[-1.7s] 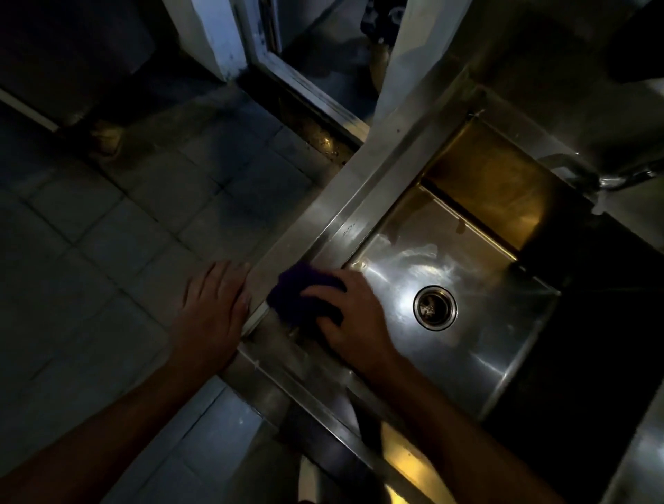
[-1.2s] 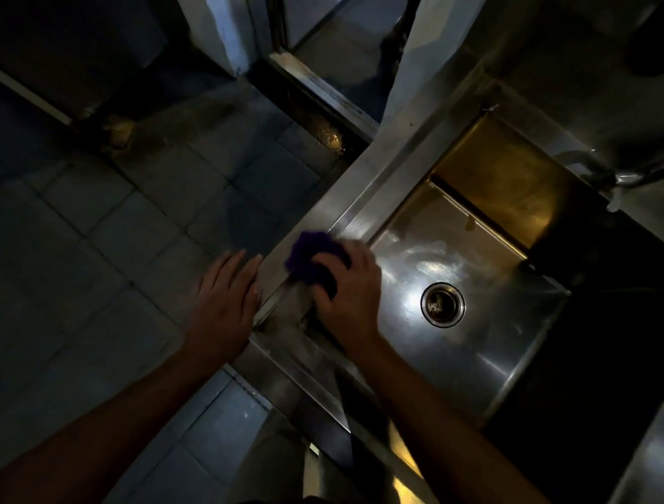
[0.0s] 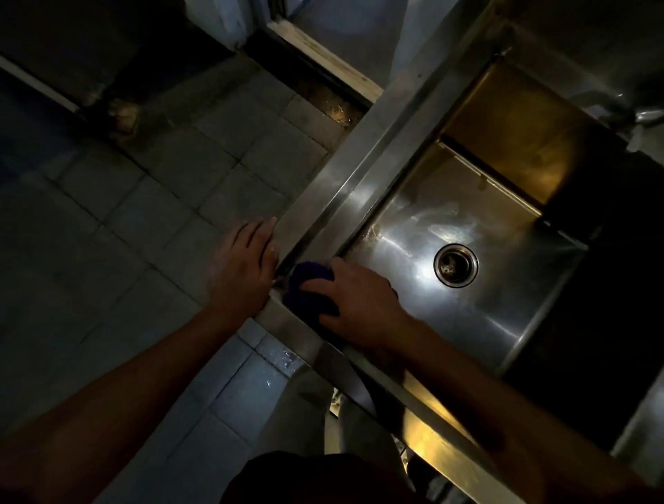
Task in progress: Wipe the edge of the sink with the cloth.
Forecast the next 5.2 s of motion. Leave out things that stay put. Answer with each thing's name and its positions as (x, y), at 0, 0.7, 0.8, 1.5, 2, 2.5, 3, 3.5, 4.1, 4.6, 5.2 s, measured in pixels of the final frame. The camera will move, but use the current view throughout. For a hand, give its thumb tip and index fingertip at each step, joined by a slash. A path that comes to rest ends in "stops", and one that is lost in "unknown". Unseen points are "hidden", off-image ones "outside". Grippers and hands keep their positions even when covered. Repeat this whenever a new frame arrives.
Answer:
purple cloth: (309, 291) (333, 322) (358, 338) (358, 316) (384, 170) (322, 208) (369, 334) (337, 341) (448, 435) outside (361, 211)
left hand: (271, 241)/(268, 220) (269, 238)/(267, 223) (270, 239)/(266, 223) (264, 239)/(263, 230) (267, 242)/(264, 243) (264, 242)/(264, 238) (264, 241)/(268, 232) (263, 243)/(259, 246) (264, 242)/(257, 252) (265, 250)/(253, 251) (262, 248)/(261, 243)
right hand: (313, 311)/(301, 278) (292, 357)/(279, 319) (318, 377)/(306, 346) (325, 342)/(325, 317) (400, 178)/(415, 164) (287, 245)/(305, 197) (356, 368)/(356, 341) (326, 376)/(324, 342) outside/(435, 461) outside/(540, 502) (360, 216)/(367, 194)

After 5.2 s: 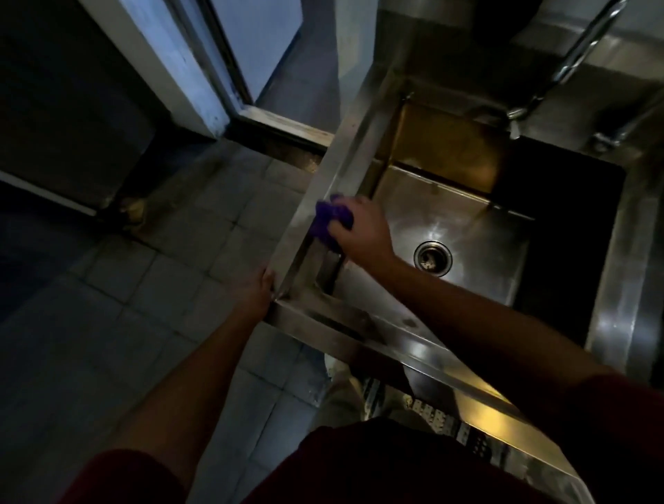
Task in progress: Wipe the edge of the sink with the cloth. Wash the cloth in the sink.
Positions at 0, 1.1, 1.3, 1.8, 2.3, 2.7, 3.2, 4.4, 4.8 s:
purple cloth: (331, 222) (395, 258) (442, 250) (482, 221) (462, 201) (459, 196) (461, 201) (455, 226) (445, 224)
metal faucet lever handle: (515, 125) (515, 125) (515, 125) (515, 125) (515, 125) (515, 117) (526, 110) (512, 117) (512, 117)
left hand: (268, 271)/(267, 270) (367, 238)/(375, 250) (438, 229)/(458, 234) (481, 174)/(465, 184) (460, 178)/(455, 165) (459, 175)/(449, 168) (466, 177)/(456, 177) (444, 204)/(463, 222) unknown
right hand: (330, 225)/(333, 211) (412, 242)/(396, 229) (457, 237)/(450, 210) (512, 226)/(526, 213) (523, 153)/(547, 119) (518, 138)/(518, 109) (518, 108)/(527, 100) (461, 212)/(468, 214) (431, 214)/(432, 217)

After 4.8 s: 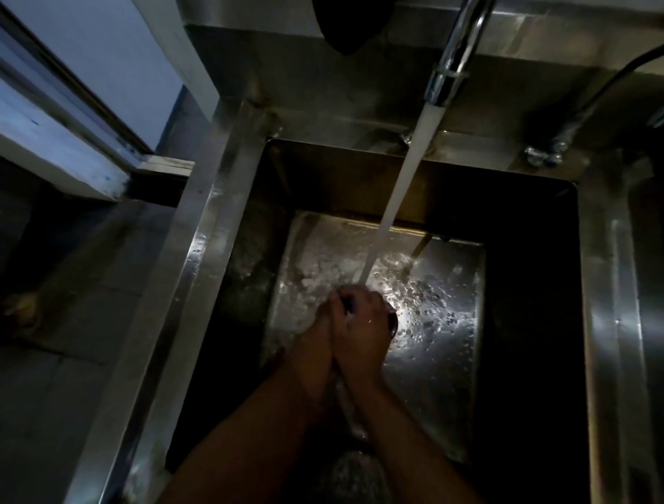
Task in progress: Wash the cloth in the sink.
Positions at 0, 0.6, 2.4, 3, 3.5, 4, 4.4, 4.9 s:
purple cloth: (358, 307) (383, 343) hidden hidden (375, 333) (364, 323) (346, 303) (371, 298)
right hand: (333, 297)/(339, 296) (396, 303)/(399, 311) unknown

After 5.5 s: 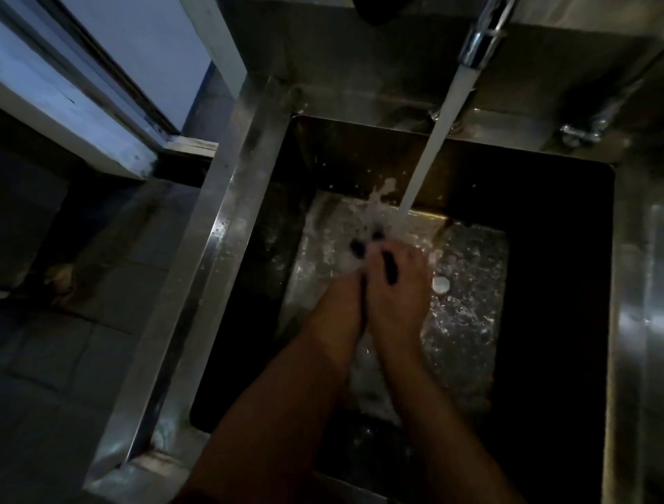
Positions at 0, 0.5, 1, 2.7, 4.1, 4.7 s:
purple cloth: (373, 262) (353, 267) (387, 295) (350, 268) (369, 301) (367, 274)
left hand: (367, 255)/(401, 267) (351, 274)/(367, 274) (381, 249)/(391, 261) (373, 277)/(382, 288) (329, 297)/(351, 311) (351, 269)/(373, 271)
right hand: (374, 246)/(370, 245) (362, 255)/(359, 267) (401, 258)/(403, 272) (359, 264)/(367, 269) (394, 263)/(378, 271) (351, 281)/(358, 282)

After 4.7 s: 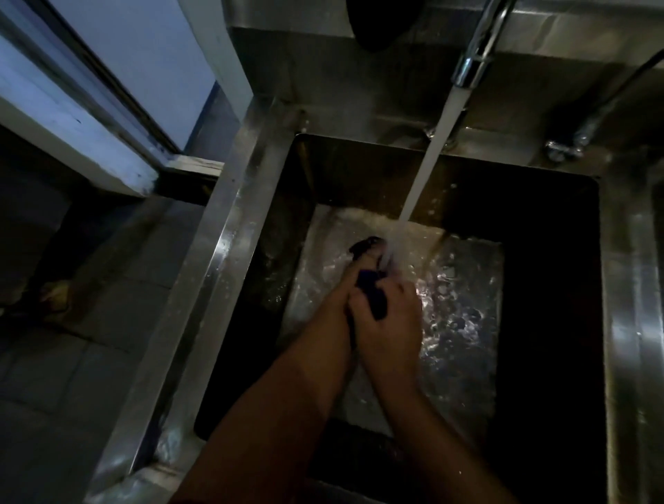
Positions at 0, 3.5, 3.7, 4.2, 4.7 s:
purple cloth: (370, 283) (387, 303) (378, 298) (394, 282) (403, 306)
left hand: (354, 278)/(376, 281) (380, 254)/(399, 270) (348, 268)/(375, 277) (358, 300)/(378, 313) (396, 266)/(405, 280)
right hand: (355, 288)/(362, 290) (386, 249)/(372, 269) (396, 256)/(382, 270) (363, 257)/(365, 265) (430, 172)/(439, 170)

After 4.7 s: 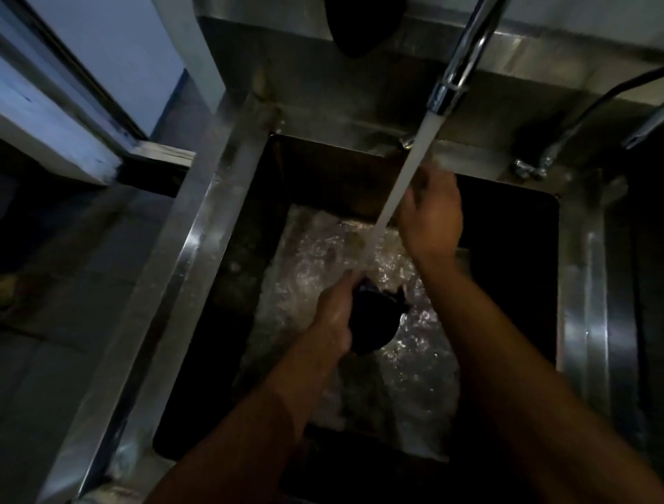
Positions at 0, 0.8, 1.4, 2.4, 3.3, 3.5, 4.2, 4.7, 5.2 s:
purple cloth: (373, 315) (359, 303) (386, 264) (465, 280) (464, 353) (463, 370) (414, 325) (424, 330) (447, 272)
metal faucet lever handle: (408, 142) (414, 149) (418, 161) stops
left hand: (368, 275)/(376, 288) (354, 255)/(354, 272) (385, 208)/(382, 210) (463, 226)/(458, 242) unknown
right hand: (404, 184)/(413, 181) (421, 161)/(415, 159) (370, 302)/(383, 249) (524, 242)/(505, 248) unknown

